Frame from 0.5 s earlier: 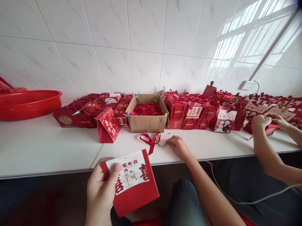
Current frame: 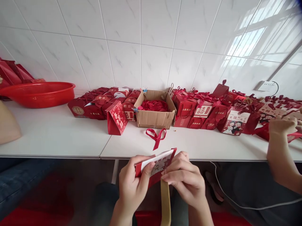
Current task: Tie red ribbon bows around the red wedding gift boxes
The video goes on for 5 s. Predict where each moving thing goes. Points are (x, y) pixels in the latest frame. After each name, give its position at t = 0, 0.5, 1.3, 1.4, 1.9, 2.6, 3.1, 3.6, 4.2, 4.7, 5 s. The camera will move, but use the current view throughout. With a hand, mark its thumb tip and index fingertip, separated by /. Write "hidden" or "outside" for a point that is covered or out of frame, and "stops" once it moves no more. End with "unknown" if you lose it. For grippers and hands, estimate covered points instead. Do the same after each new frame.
red gift box with white wedding couple card: (156, 167) (162, 168) (166, 177) (166, 177) (163, 177) (163, 176) (164, 173) (162, 174) (162, 173) (160, 175) (162, 175)
gold handle strap: (166, 202) (164, 207) (165, 203) (162, 195) (156, 195) (157, 202) (154, 195) (153, 203) (150, 209) (143, 212) (144, 214)
left hand: (150, 163)/(150, 159) (155, 176)/(157, 172) (163, 203)/(161, 186) (155, 203)/(151, 177) (157, 187)/(164, 180) (160, 195)/(167, 192) (162, 190)/(159, 190) (153, 193)/(158, 194) (152, 189)/(156, 192) (146, 192)/(153, 194) (147, 191)/(153, 193)
right hand: (171, 181)/(164, 183) (173, 176)/(165, 179) (176, 193)/(185, 185) (174, 190)/(183, 184) (168, 196)/(175, 188) (166, 192)/(173, 185) (166, 189)/(175, 187) (165, 190)/(171, 188) (167, 190)/(167, 197) (162, 192)/(158, 202) (162, 193)/(160, 205)

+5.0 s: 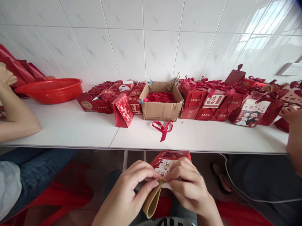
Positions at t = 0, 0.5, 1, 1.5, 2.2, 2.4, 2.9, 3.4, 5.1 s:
red gift box with white wedding couple card: (169, 165) (172, 164) (172, 162) (172, 167) (169, 168) (170, 168) (171, 172) (171, 171) (249, 128)
gold handle strap: (152, 200) (156, 201) (158, 196) (169, 197) (165, 196) (165, 196) (165, 180) (168, 176) (274, 110)
left hand: (155, 179)/(161, 182) (156, 183)/(162, 183) (157, 181)/(163, 176) (164, 195)/(171, 179) (162, 182)/(171, 182) (164, 182)/(171, 181) (162, 177)/(171, 176) (165, 174)/(168, 174) (151, 157)/(148, 148)
right hand: (169, 182)/(168, 193) (172, 184)/(172, 197) (175, 180)/(174, 192) (175, 185)/(182, 185) (171, 187)/(188, 189) (171, 184)/(191, 191) (170, 180)/(179, 171) (171, 177)/(172, 171) (248, 121)/(276, 121)

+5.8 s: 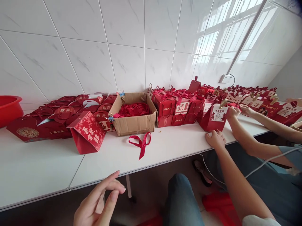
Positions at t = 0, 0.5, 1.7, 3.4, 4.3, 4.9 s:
red satin ribbon: (141, 143) (141, 143) (159, 148) hidden (187, 141) (187, 141)
gold handle strap: hidden hidden hidden hidden (143, 104) (152, 172)
left hand: (115, 188)/(117, 176) (124, 176)/(124, 168) (132, 175)/(130, 159) (137, 145)/(137, 143) (137, 144)/(137, 140) (136, 173)/(133, 173)
right hand: (207, 133)/(208, 132) (205, 137)/(207, 134) (159, 162)/(157, 150) (139, 126)/(141, 123) (136, 95)/(142, 94) (158, 148)/(160, 146)

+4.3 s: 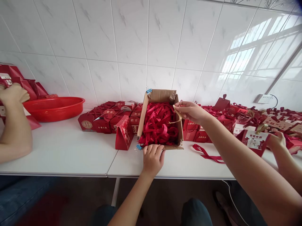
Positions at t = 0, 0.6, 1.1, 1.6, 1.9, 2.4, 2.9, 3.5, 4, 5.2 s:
gold handle strap: (176, 116) (183, 177) (170, 179) (176, 186) (179, 194) (177, 204) (176, 203) (183, 206) (178, 189) (192, 190)
red gift box with gold floral print: (124, 133) (124, 133) (124, 133) (124, 133) (124, 133) (124, 133) (124, 133) (131, 145) (158, 171) (180, 185)
left hand: (164, 149)/(164, 145) (168, 173)/(166, 172) (167, 188)/(171, 194) (172, 196)/(178, 197) (173, 197)/(176, 193) (173, 195)/(176, 198) (173, 186)/(169, 182) (129, 139)/(117, 127) (153, 164)/(151, 163) (177, 191)/(178, 189)
right hand: (173, 107)/(176, 107) (189, 156)/(189, 155) (179, 197)/(178, 186) (177, 199)/(179, 195) (183, 200)/(182, 202) (180, 206)/(178, 211) (179, 204)/(177, 209) (186, 204)/(190, 207) (182, 197)/(186, 200) (191, 174)/(196, 175)

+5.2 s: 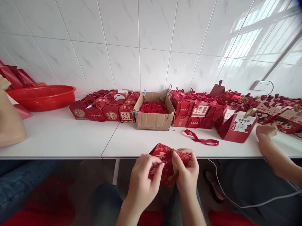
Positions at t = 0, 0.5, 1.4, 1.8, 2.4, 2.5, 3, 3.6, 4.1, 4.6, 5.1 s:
gold handle strap: (174, 166) (175, 162) (136, 181) (146, 184) (150, 181) (149, 181) (153, 180) (153, 178) (151, 170) stops
red gift box with gold floral print: (166, 163) (170, 159) (156, 179) (161, 178) (165, 178) (165, 178) (165, 171) (167, 168) (167, 166) (168, 169) (159, 180)
left hand: (160, 167)/(161, 165) (164, 175)/(165, 182) (127, 164)/(130, 156) (151, 173)/(157, 171) (153, 173)/(157, 165) (153, 175)/(158, 168) (155, 181)/(162, 173) (159, 181)/(163, 173) (157, 171)/(159, 171) (155, 171)/(159, 171) (155, 170)/(157, 172)
right hand: (174, 153)/(180, 154) (184, 149)/(188, 155) (159, 183)/(168, 177) (158, 184)/(166, 178) (158, 182)/(166, 177) (158, 182)/(166, 177) (161, 178)/(169, 175) (163, 181)/(171, 181) (161, 173)/(168, 175) (160, 173)/(168, 174) (158, 176)/(162, 172)

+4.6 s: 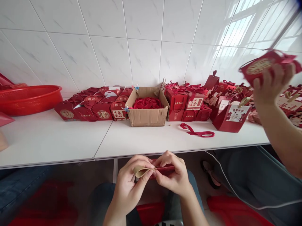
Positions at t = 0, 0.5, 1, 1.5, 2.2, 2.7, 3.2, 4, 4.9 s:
gold handle strap: (142, 171) (141, 171) (267, 138) (249, 103) (233, 104) stops
red gift box with gold floral print: (160, 169) (153, 180) (242, 154) (233, 120) (225, 119) stops
left hand: (149, 171)/(153, 170) (149, 170)/(151, 171) (139, 159)/(137, 155) (142, 158)/(140, 154) (145, 158)/(144, 153) (143, 156)/(143, 151) (142, 149)/(143, 146) (141, 151)/(142, 147) (113, 109)/(113, 107)
right hand: (153, 173)/(161, 172) (153, 174)/(157, 170) (254, 148)/(271, 152) (246, 112)/(252, 113) (218, 126)/(234, 121) (222, 123)/(241, 120) (171, 125)/(169, 125) (170, 122)/(168, 121) (187, 133)/(187, 130)

